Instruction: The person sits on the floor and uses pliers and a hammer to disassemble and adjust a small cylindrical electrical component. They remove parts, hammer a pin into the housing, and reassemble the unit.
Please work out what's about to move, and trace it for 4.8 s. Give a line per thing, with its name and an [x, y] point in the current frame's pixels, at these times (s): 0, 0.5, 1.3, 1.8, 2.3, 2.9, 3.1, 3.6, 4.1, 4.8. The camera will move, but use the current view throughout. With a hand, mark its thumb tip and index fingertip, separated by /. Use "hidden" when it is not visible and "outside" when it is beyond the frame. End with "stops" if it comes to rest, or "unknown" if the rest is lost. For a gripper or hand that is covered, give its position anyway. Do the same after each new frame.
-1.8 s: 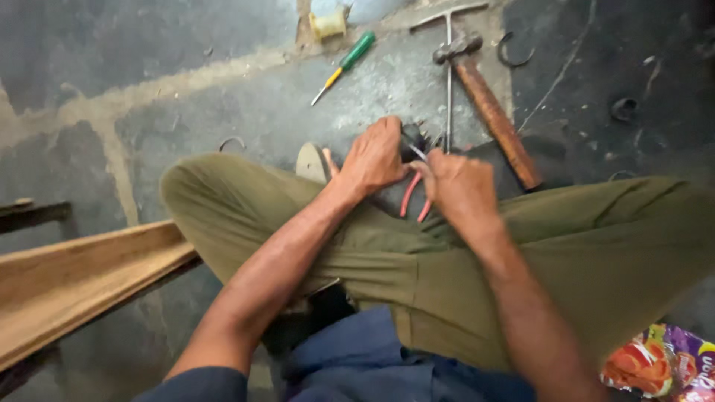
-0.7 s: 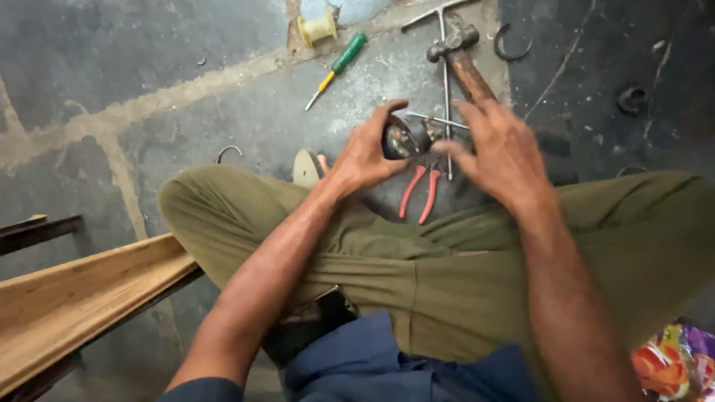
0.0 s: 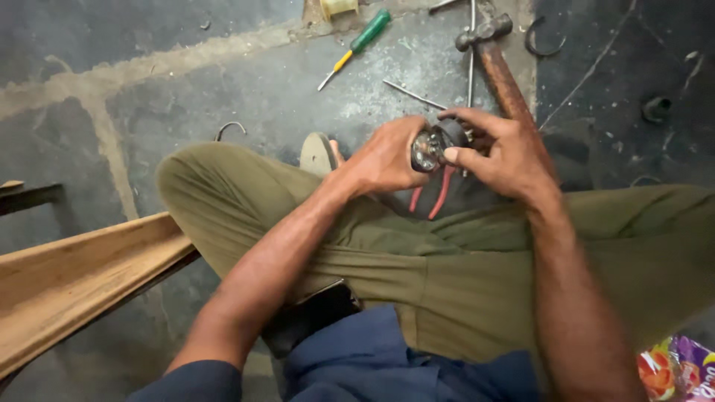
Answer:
black cylindrical solenoid body with copper contact: [425, 151] [432, 151] [420, 141] [441, 142] [407, 101] [387, 84] [346, 92] [363, 90] [387, 108] [392, 104]
round black solenoid cap: [451, 136] [464, 130] [454, 128] [478, 124] [445, 161] [502, 113] [494, 123] [471, 132] [461, 135] [463, 131]
left hand: [428, 173]/[428, 138] [444, 173]/[438, 137] [437, 156]/[426, 109] [447, 161]/[438, 116] [441, 101]/[410, 94] [406, 103]/[382, 63] [369, 102]/[341, 72] [383, 102]/[357, 73] [398, 125]/[384, 84] [415, 122]/[395, 80]
right hand: [452, 158]/[447, 115] [482, 131]/[454, 114] [437, 144]/[451, 105] [476, 110]/[488, 107] [465, 128]/[435, 152] [543, 98]/[493, 82] [551, 103]/[493, 83] [540, 115]/[471, 98] [531, 120]/[457, 104] [531, 112]/[462, 98]

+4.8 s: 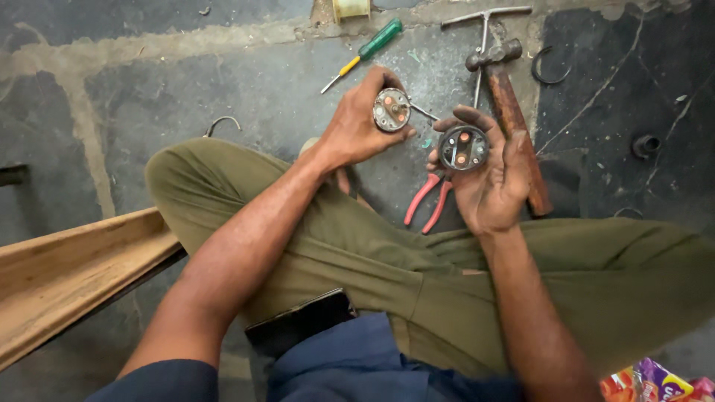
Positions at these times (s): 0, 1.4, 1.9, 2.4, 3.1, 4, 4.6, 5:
black cylindrical solenoid body with copper contact: [390, 109] [391, 107] [397, 114] [407, 135] [416, 140] [431, 135] stops
round black solenoid cap: [463, 148] [445, 146] [432, 153] [440, 125] stops
left hand: [411, 130]/[395, 86] [402, 123]/[398, 84] [406, 131]/[406, 93] [412, 150]/[415, 112] [411, 149]/[423, 117] [429, 140]/[441, 109] [434, 132]/[443, 105] [433, 135]/[442, 106]
right hand: [527, 135]/[461, 112] [425, 154]/[443, 114] [417, 168]/[437, 126] [414, 154]/[429, 126] [425, 150]/[434, 140] [443, 148]/[453, 140] [452, 146]/[462, 139] [450, 145]/[459, 137]

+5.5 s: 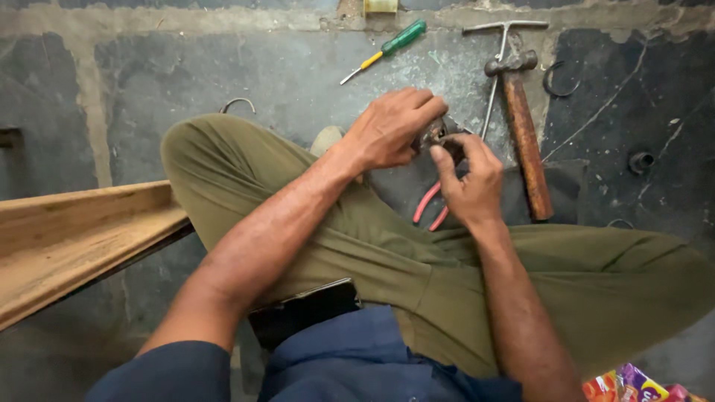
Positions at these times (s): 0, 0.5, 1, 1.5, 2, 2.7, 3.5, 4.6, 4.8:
black cylindrical solenoid body with copper contact: [429, 133] [424, 135] [422, 131] [425, 134] [417, 117] [435, 137] [448, 138] [437, 135] [436, 138]
left hand: [411, 142]/[437, 111] [405, 141]/[439, 122] [415, 129]/[435, 114] [410, 137]/[431, 117] [439, 100]/[438, 114] [456, 139]/[447, 139] [475, 155]/[457, 115] [432, 150]/[441, 114] [427, 151]/[446, 116]
right hand: [438, 148]/[449, 143] [427, 156]/[440, 162] [426, 155]/[438, 163] [431, 152]/[441, 150] [410, 164]/[465, 104] [420, 175]/[453, 146] [438, 169]/[475, 146] [443, 150]/[454, 131] [450, 143]/[455, 134]

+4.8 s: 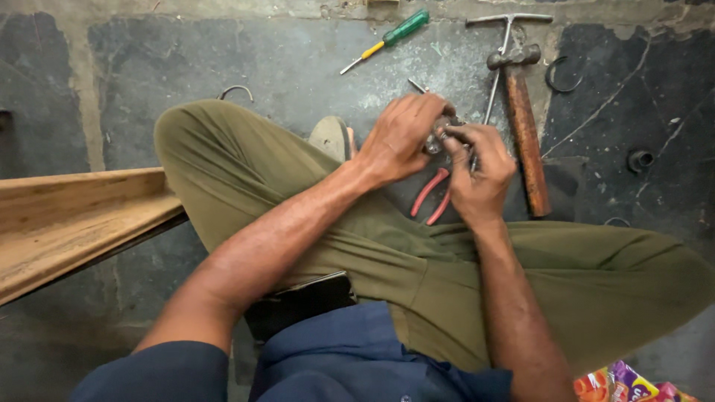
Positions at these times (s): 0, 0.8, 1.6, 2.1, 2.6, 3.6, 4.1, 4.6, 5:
black cylindrical solenoid body with copper contact: [436, 133] [423, 101] [413, 99] [415, 100] [408, 90] [424, 135] [428, 134] [424, 141] [428, 143]
red-handled pliers: [437, 188] [437, 188] [450, 168] [451, 134] [457, 124] [439, 177] stops
left hand: [426, 146]/[446, 111] [453, 122]/[422, 73] [443, 117]/[412, 71] [419, 111]/[421, 74] [398, 97]/[416, 63] [429, 130]/[447, 113] [424, 131]/[439, 110] [431, 153]/[437, 116] [433, 159]/[438, 121]
right hand: [449, 138]/[455, 129] [418, 175]/[475, 137] [439, 166]/[457, 140] [440, 155]/[450, 120] [467, 148]/[462, 104] [444, 147]/[444, 141] [438, 148]/[442, 136] [437, 143]/[444, 139] [446, 140]/[457, 161]

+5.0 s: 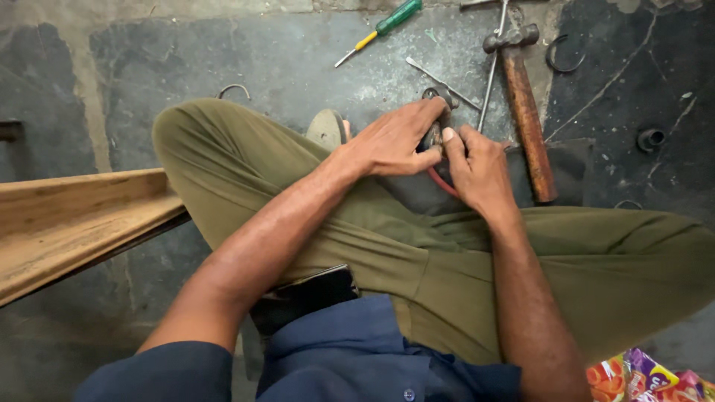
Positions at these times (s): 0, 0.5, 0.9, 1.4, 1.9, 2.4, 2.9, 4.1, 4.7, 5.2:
black cylindrical solenoid body with copper contact: [430, 134] [429, 130] [427, 128] [423, 128] [421, 130] [417, 118] [413, 107] [405, 93] [405, 101] [404, 99]
red-handled pliers: [444, 172] [444, 172] [444, 172] [444, 172] [444, 172] [444, 172] [444, 172] [440, 136] [441, 154] [439, 152]
left hand: [436, 150]/[440, 111] [438, 136]/[437, 114] [431, 125]/[437, 114] [429, 133]/[432, 116] [429, 137]/[429, 116] [419, 125]/[424, 115] [419, 110]/[423, 102] [408, 78]/[415, 78] [410, 105]/[412, 93] [410, 100]/[415, 89]
right hand: [449, 130]/[461, 151] [449, 134]/[453, 136] [440, 145]/[447, 132] [434, 153]/[440, 130] [436, 142]/[437, 144] [420, 164]/[432, 130] [438, 138]/[451, 113] [446, 152]/[434, 143] [452, 163]/[436, 159] [448, 162]/[433, 158]

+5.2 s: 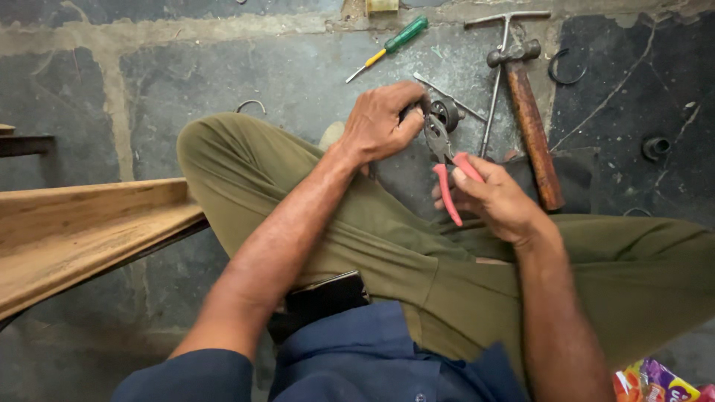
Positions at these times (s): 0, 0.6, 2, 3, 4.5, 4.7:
black cylindrical solenoid body with copper contact: [412, 113] [416, 122] [407, 140] [409, 187] [419, 139] [418, 139]
red-handled pliers: [447, 162] [450, 155] [516, 129] [505, 141] [462, 156] [463, 159]
left hand: [417, 113]/[422, 103] [416, 102]/[428, 105] [394, 76]/[429, 131] [409, 128]/[436, 190] [416, 82]/[429, 121] [417, 82]/[428, 121]
right hand: [456, 173]/[441, 169] [440, 164]/[446, 157] [510, 135]/[488, 130] [501, 151]/[480, 144] [466, 173]/[469, 132] [476, 179]/[467, 132]

